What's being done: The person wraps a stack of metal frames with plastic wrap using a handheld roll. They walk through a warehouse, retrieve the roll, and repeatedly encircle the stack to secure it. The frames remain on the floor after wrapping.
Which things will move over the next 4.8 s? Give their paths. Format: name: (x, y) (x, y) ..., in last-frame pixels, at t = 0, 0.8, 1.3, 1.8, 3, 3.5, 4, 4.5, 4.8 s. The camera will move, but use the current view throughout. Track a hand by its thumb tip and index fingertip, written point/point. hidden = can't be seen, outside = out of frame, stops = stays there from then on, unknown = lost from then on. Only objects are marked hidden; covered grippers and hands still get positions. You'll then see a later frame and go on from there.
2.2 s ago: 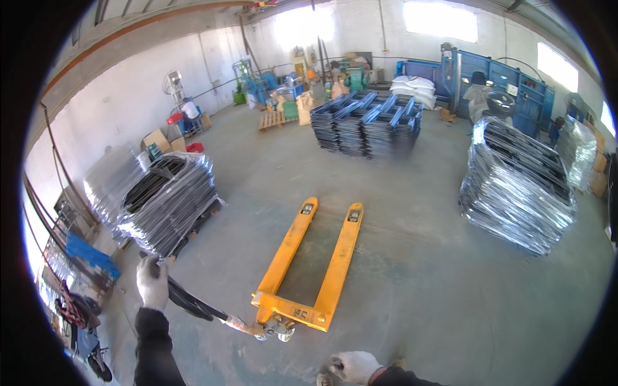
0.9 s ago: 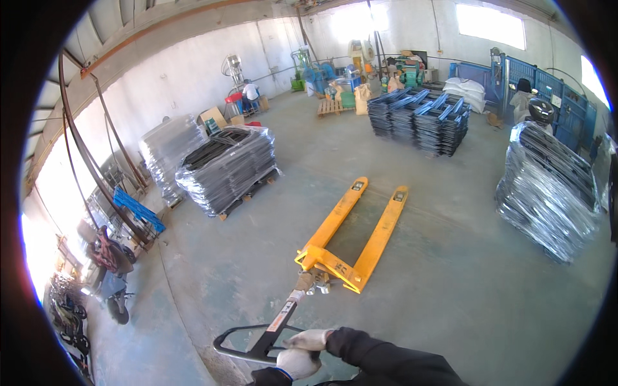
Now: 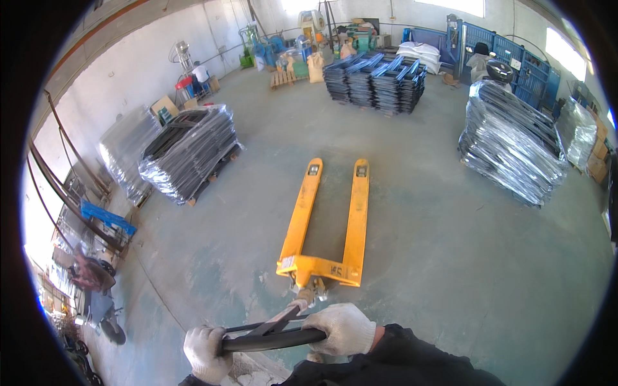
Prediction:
yellow pallet jack: (323, 251) (282, 278) (285, 260) (347, 220) (370, 96) (340, 81) (316, 73) (304, 66) (296, 63)
left hand: (224, 345)/(224, 331) (197, 306)/(187, 301) (212, 255)/(205, 247) (302, 182)/(303, 174) (377, 80)/(375, 76) (336, 69)/(335, 65) (300, 62)/(301, 59) (292, 56)/(292, 54) (288, 54)/(287, 52)
right hand: (314, 343)/(310, 331) (251, 366)/(256, 354) (250, 336)/(254, 323) (347, 251)/(350, 242) (404, 76)/(403, 72) (359, 61)/(359, 59) (327, 56)/(327, 55) (314, 50)/(314, 49) (306, 49)/(307, 48)

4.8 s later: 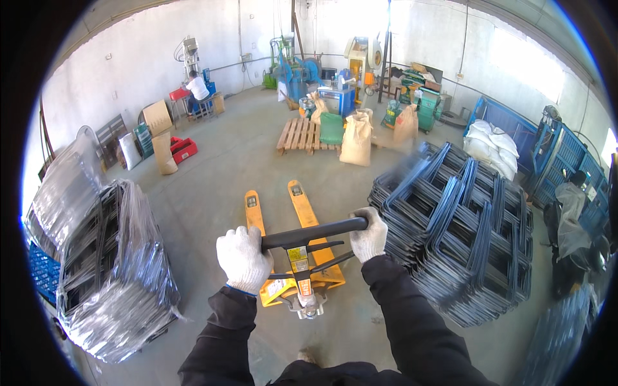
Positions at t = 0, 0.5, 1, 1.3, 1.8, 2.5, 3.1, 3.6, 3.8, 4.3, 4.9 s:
yellow pallet jack: (297, 261) (279, 187) (258, 165) (270, 174) (270, 174) hidden hidden hidden hidden hidden hidden
left hand: (258, 248)/(257, 241) (232, 217)/(229, 203) (268, 329)/(267, 331) (267, 319)/(267, 324) (248, 383)/(250, 382) outside unknown
right hand: (353, 217)/(357, 215) (320, 155)/(322, 153) (275, 142)/(280, 140) (290, 133)/(296, 129) (177, 302)/(175, 297) (136, 326)/(137, 322) (126, 351)/(127, 346) unknown

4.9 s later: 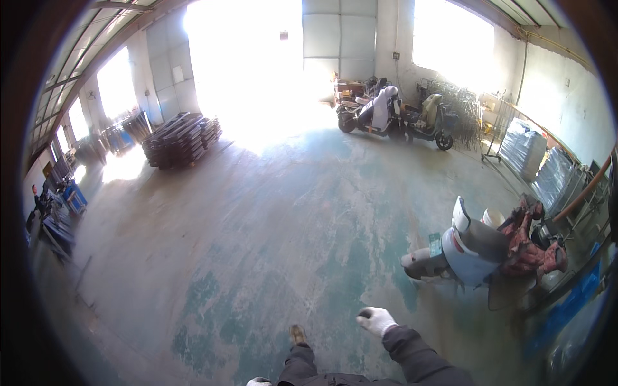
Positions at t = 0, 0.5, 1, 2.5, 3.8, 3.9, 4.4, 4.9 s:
left hand: (277, 384)/(273, 384) (247, 261)/(248, 263) (270, 206)/(269, 210) (292, 119)/(292, 120) (294, 103)/(293, 105) (292, 99)/(291, 100) (294, 101)/(294, 102) (296, 85)/(296, 87)
right hand: (358, 318)/(360, 316) (322, 236)/(315, 234) (317, 163)/(314, 163) (313, 94)/(314, 96) (314, 83)/(315, 84) (313, 82)/(314, 84) (311, 89)/(311, 90) (310, 96)/(311, 95)

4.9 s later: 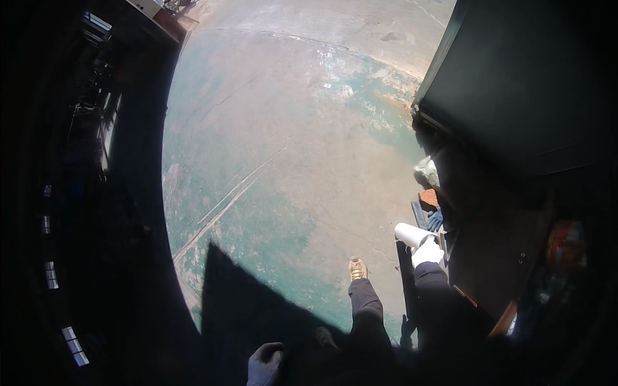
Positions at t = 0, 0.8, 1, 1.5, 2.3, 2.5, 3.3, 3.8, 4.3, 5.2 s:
roll of clear plastic wrap: (415, 236) (324, 285) (276, 319) outside outside outside outside outside outside outside
left hand: (281, 353)/(282, 346) (282, 383)/(282, 378) outside outside outside outside outside outside outside outside
right hand: (415, 248)/(431, 238) (337, 296)/(345, 283) (291, 332)/(291, 322) outside/(230, 384) (187, 378)/(188, 376) (184, 375)/(185, 372) outside outside outside outside

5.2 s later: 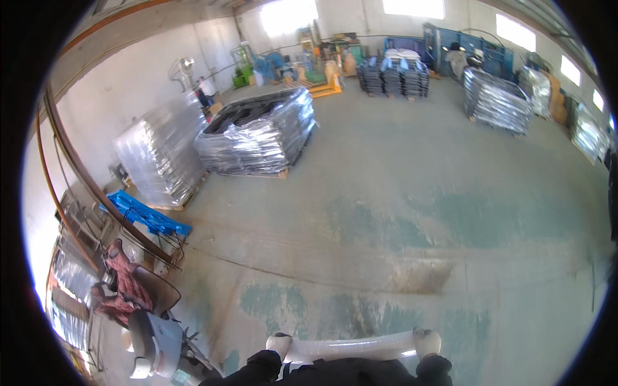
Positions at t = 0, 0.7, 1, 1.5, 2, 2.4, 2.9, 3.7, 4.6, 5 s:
roll of clear plastic wrap: (351, 348) (385, 187) (386, 153) (390, 115) (405, 92) (418, 83) (426, 74) (429, 69) (429, 86) (428, 97)
left hand: (288, 338)/(287, 338) (348, 163)/(348, 167) (352, 144)/(352, 147) (358, 122)/(358, 123) (382, 91)/(382, 91) (396, 87)/(396, 87) (408, 77)/(408, 78) (414, 68)/(414, 69) (418, 84)/(416, 84) (417, 94)/(416, 95)
right hand: (417, 328)/(421, 336) (434, 197)/(435, 207) (424, 153)/(426, 162) (414, 103)/(416, 107) (425, 91)/(427, 94) (434, 77)/(435, 79) (438, 68)/(440, 71) (444, 68)/(443, 71) (441, 88)/(441, 89) (439, 100)/(439, 100)

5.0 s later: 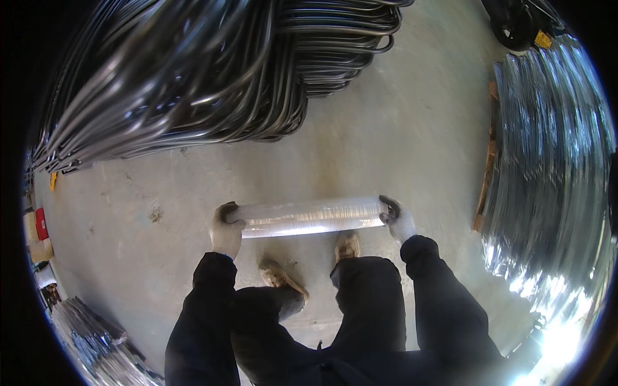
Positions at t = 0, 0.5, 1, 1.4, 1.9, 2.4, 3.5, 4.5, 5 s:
roll of clear plastic wrap: (309, 216) (306, 198) (313, 197) (306, 207) (303, 208) (299, 199) (295, 201) (265, 231) (241, 237)
left hand: (239, 222)/(234, 205) (245, 198)/(244, 188) (257, 192)/(255, 181) (291, 219)/(283, 195) (281, 209)/(282, 205) (265, 209)/(266, 215) (261, 199)/(268, 203) (233, 215)/(236, 198) (278, 233)/(279, 211)
right hand: (379, 215)/(381, 196) (364, 201)/(365, 196) (374, 190)/(373, 188) (366, 178)/(366, 177) (358, 167)/(356, 170) (355, 145)/(354, 150) (349, 151)/(349, 150) (258, 243)/(252, 233) (238, 209)/(210, 180)

